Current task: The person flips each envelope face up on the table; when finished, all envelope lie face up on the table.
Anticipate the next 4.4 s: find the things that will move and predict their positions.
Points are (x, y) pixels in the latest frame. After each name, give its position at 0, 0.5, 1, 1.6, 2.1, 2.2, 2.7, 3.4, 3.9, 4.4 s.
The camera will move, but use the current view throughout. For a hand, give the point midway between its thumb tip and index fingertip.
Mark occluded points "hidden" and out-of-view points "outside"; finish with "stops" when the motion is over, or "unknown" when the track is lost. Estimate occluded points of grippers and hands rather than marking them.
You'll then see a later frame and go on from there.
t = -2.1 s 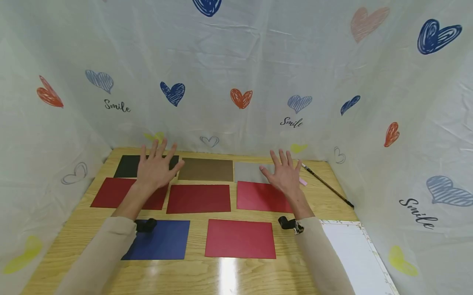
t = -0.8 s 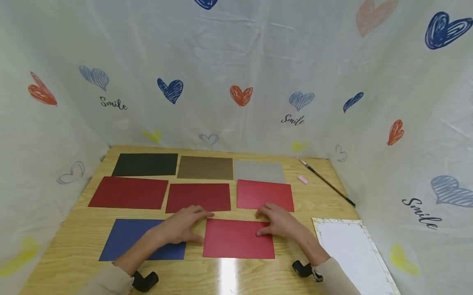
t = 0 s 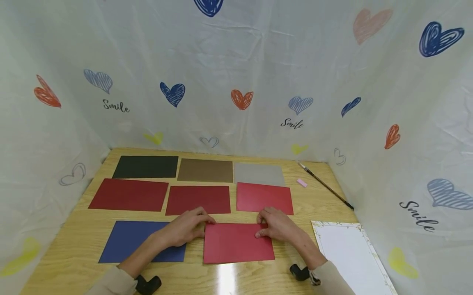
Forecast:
bright red envelope: (238, 243) (238, 243) (237, 241) (235, 236) (234, 229) (233, 228) (233, 219) (235, 221) (235, 229) (235, 235)
left hand: (208, 232) (207, 233) (204, 231) (200, 227) (199, 226) (199, 226) (198, 230) (203, 215) (205, 219) (204, 225)
right hand: (256, 233) (252, 238) (248, 245) (246, 243) (250, 234) (250, 232) (248, 214) (247, 212) (246, 218) (244, 224)

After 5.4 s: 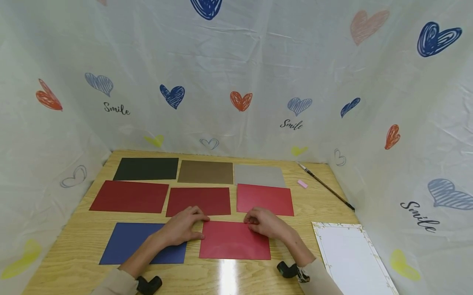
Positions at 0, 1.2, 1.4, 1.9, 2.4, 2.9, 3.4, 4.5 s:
left hand: (204, 232) (204, 232) (201, 230) (166, 220) (126, 222) (113, 226) (107, 228) (109, 219)
right hand: (244, 227) (244, 228) (241, 227) (202, 233) (182, 242) (181, 247) stops

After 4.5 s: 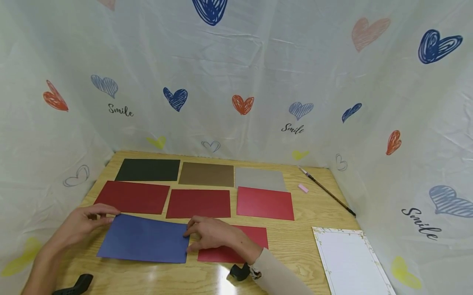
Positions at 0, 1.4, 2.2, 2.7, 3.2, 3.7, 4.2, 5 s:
blue envelope: (146, 240) (158, 246) (156, 233) (157, 214) (158, 214) (154, 234) (154, 239) (153, 242)
left hand: (110, 219) (124, 220) (115, 213) (113, 209) (119, 215) (126, 222) (126, 230) (125, 233)
right hand: (181, 248) (176, 256) (178, 248) (185, 222) (180, 216) (176, 224) (179, 229) (178, 233)

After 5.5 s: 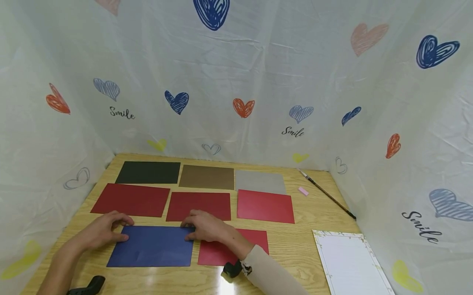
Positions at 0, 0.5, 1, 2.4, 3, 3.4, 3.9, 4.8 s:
left hand: (126, 235) (134, 227) (186, 211) (236, 213) (237, 203) (238, 198) (241, 199) (237, 205)
right hand: (179, 237) (183, 233) (230, 209) (256, 214) (255, 214) (255, 214) (255, 213) (256, 210)

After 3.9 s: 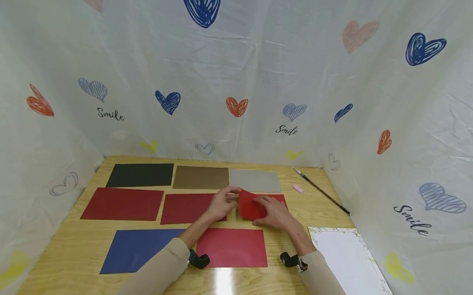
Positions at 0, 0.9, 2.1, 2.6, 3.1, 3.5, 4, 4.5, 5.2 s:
left hand: (237, 199) (232, 205) (236, 209) (236, 213) (235, 214) (235, 213) (234, 215) (234, 215) (189, 203)
right hand: (251, 213) (252, 210) (254, 206) (255, 210) (256, 209) (256, 209) (256, 210) (256, 211) (227, 211)

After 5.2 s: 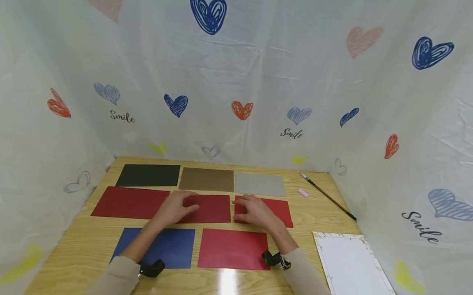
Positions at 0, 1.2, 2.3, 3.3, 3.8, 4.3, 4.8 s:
left hand: (194, 203) (168, 206) (165, 204) stops

